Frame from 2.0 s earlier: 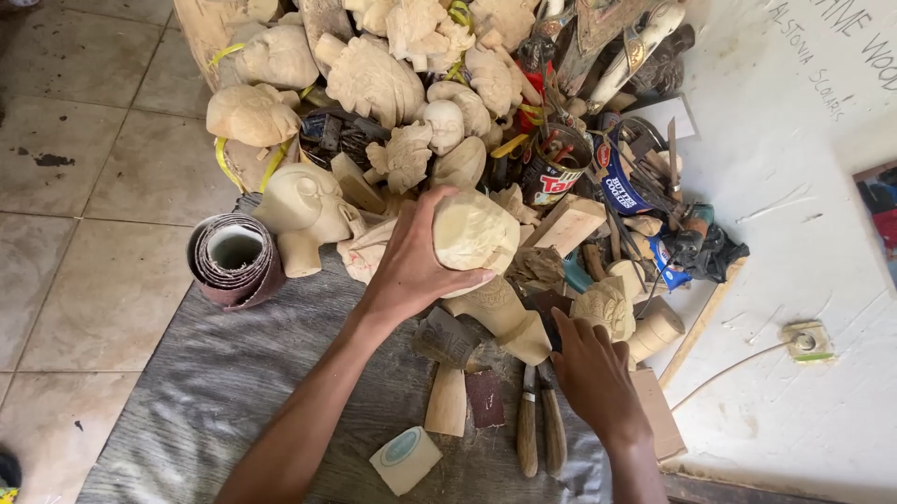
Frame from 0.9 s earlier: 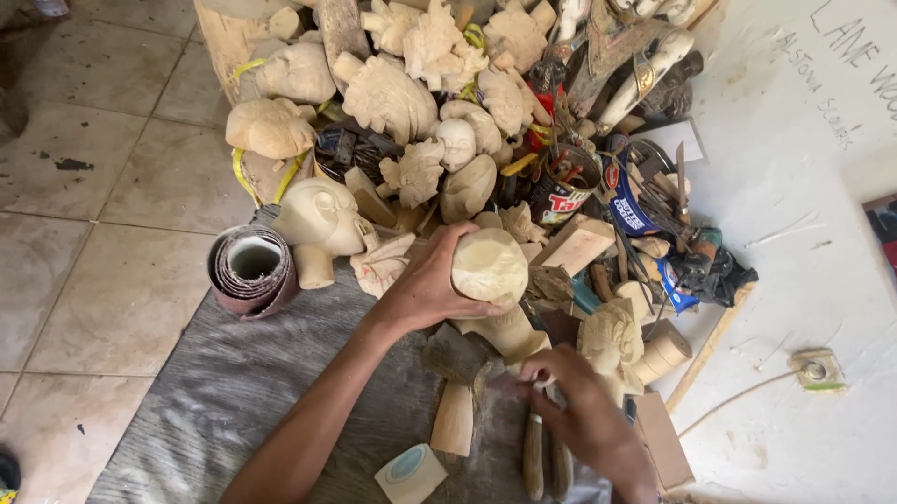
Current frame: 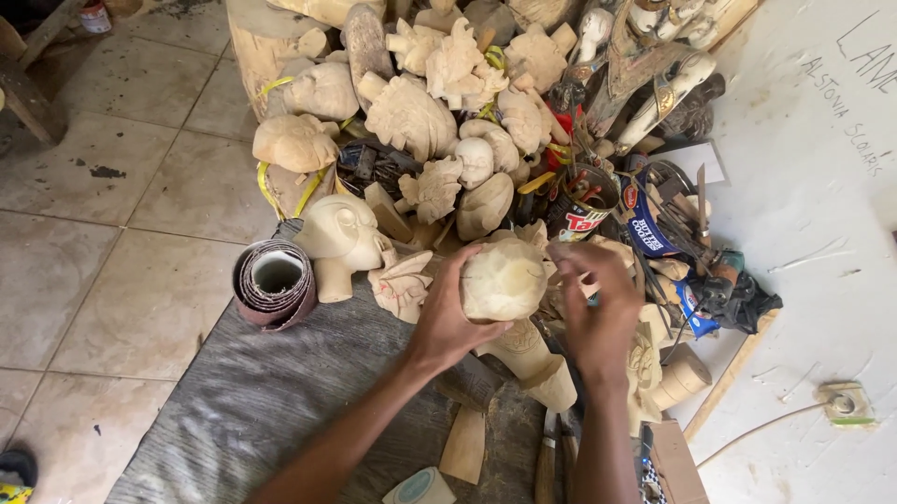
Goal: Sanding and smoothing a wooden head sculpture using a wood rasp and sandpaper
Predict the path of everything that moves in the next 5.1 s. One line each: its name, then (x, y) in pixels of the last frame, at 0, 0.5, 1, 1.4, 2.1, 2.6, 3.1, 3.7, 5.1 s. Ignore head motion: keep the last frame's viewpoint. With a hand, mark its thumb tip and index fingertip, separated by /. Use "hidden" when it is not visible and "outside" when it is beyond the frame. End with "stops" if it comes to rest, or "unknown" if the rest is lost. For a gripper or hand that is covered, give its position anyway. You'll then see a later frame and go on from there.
small piece of sandpaper: (555, 256) (552, 258) (549, 266) (506, 283) (500, 280) (504, 277) (519, 268) (519, 255) (504, 258)
right hand: (564, 256)/(558, 244) (571, 271)/(556, 260) (569, 275)/(554, 266) (530, 292)/(512, 278) (511, 297)/(497, 283) (514, 299)/(502, 285) (528, 289)/(516, 277) (540, 272)/(518, 261) (530, 277)/(500, 263)

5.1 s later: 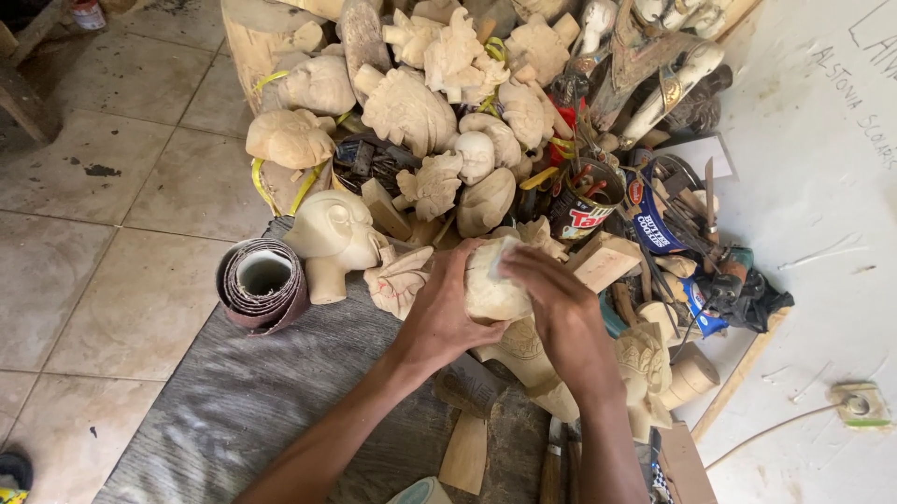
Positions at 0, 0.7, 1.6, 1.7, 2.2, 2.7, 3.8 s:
small piece of sandpaper: (503, 259) (521, 256) (537, 275) (524, 280) (516, 282) (517, 276) (528, 268)
right hand: (530, 279)/(500, 265) (544, 279)/(519, 262) (549, 293)/(535, 279) (523, 316)/(508, 297) (527, 302)/(511, 289) (529, 297)/(513, 284) (538, 289)/(524, 275)

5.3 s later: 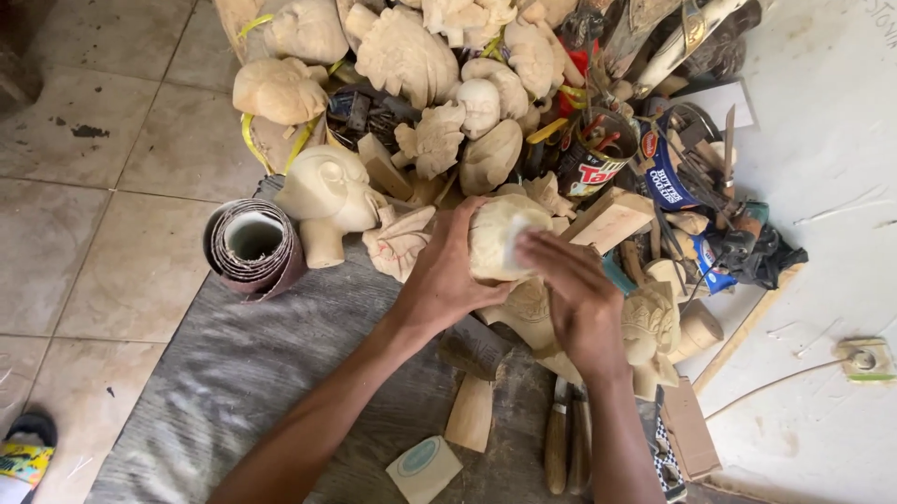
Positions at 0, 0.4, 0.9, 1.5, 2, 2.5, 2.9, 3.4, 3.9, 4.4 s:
small piece of sandpaper: (517, 242) (532, 235) (530, 234) (509, 243) (511, 248) (556, 232) (542, 241) (514, 243) (547, 232) (542, 232)
left hand: (510, 282)/(486, 201) (511, 288)/(487, 206) (507, 289)/(485, 208) (509, 290)/(485, 206) (524, 302)/(487, 200) (509, 288)/(485, 207) stops
right hand: (540, 259)/(518, 248) (558, 263)/(528, 244) (544, 260)/(525, 243) (530, 265)/(510, 250) (503, 283)/(511, 253) (577, 256)/(559, 231) (539, 263)/(539, 236) (523, 264)/(517, 247) (556, 250)/(548, 234) (553, 254)/(542, 236)

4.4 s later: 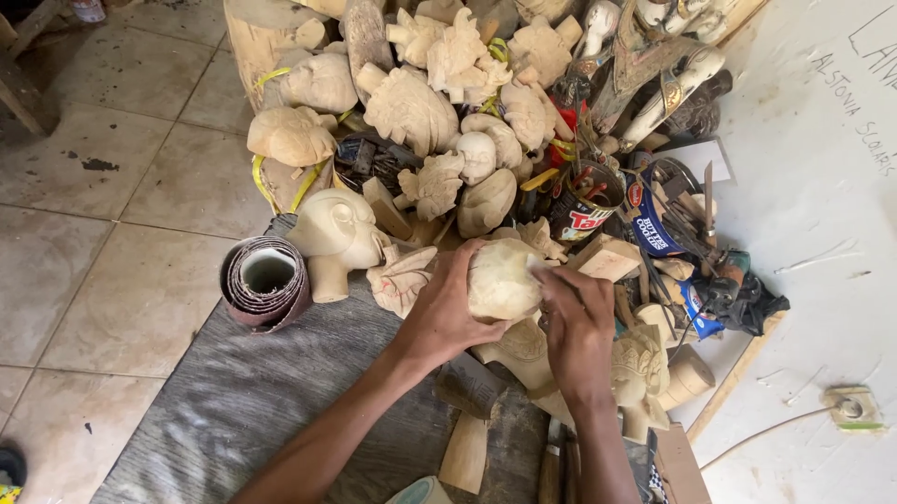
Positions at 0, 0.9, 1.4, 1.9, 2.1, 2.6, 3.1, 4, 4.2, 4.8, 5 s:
pale wooden head sculpture: (503, 280) (501, 276) (502, 280) (502, 279) (504, 278) (499, 278) (492, 278) (491, 282) (491, 279) (484, 286) (486, 289)
small piece of sandpaper: (537, 266) (533, 266) (537, 265) (536, 264) (515, 280) (514, 282) (507, 259) (509, 260) (509, 260) (520, 265) (519, 270)
right hand: (548, 287)/(537, 270) (544, 288)/(526, 274) (554, 284)/(538, 272) (549, 286)/(534, 270) (529, 297)/(513, 282) (526, 300)/(507, 286) (513, 291)/(499, 266) (523, 285)/(506, 269) (524, 280)/(505, 265) (525, 290)/(510, 272) (524, 294)/(512, 275)

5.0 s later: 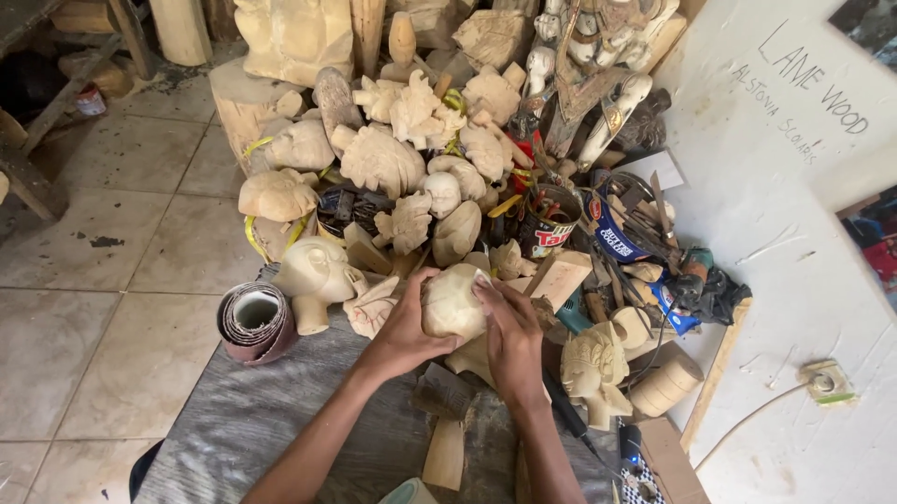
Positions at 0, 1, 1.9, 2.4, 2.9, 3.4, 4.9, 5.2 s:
pale wooden head sculpture: (455, 302) (431, 342) (425, 343) (428, 339) (428, 340) (422, 340) stops
small piece of sandpaper: (481, 283) (463, 303) (456, 312) (465, 306) (463, 299) (457, 309) (444, 313) (444, 315)
left hand: (460, 337)/(438, 269) (426, 365)/(409, 310) (442, 388)/(407, 305) (438, 387)/(404, 315) stops
right hand: (488, 303)/(475, 288) (467, 333)/(461, 311) (458, 339)/(450, 323) (468, 333)/(460, 317) (463, 322)/(458, 306) (463, 332)/(450, 322) (445, 346)/(439, 325) (449, 341)/(439, 326)

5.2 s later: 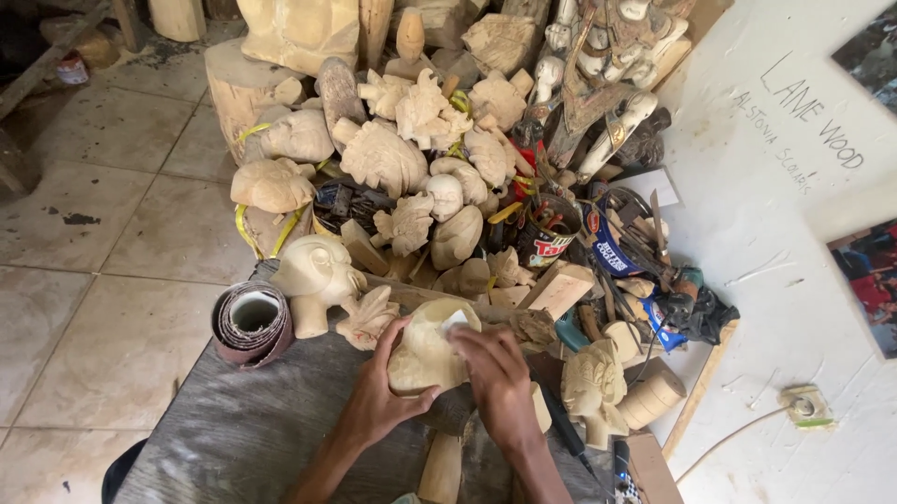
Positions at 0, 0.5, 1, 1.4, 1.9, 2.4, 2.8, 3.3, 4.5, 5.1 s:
small piece of sandpaper: (454, 323) (458, 326) (471, 317) (466, 318) (473, 313) (472, 311) (477, 306) (463, 318) (438, 327) (463, 326)
right hand: (458, 350)/(448, 335) (462, 358)/(455, 337) (477, 340)/(466, 326) (469, 349)/(463, 328) (479, 338)/(471, 322) (471, 335)/(466, 322) (477, 327)/(474, 317) (464, 341)/(458, 328) (443, 372)/(423, 343) (471, 352)/(455, 336)

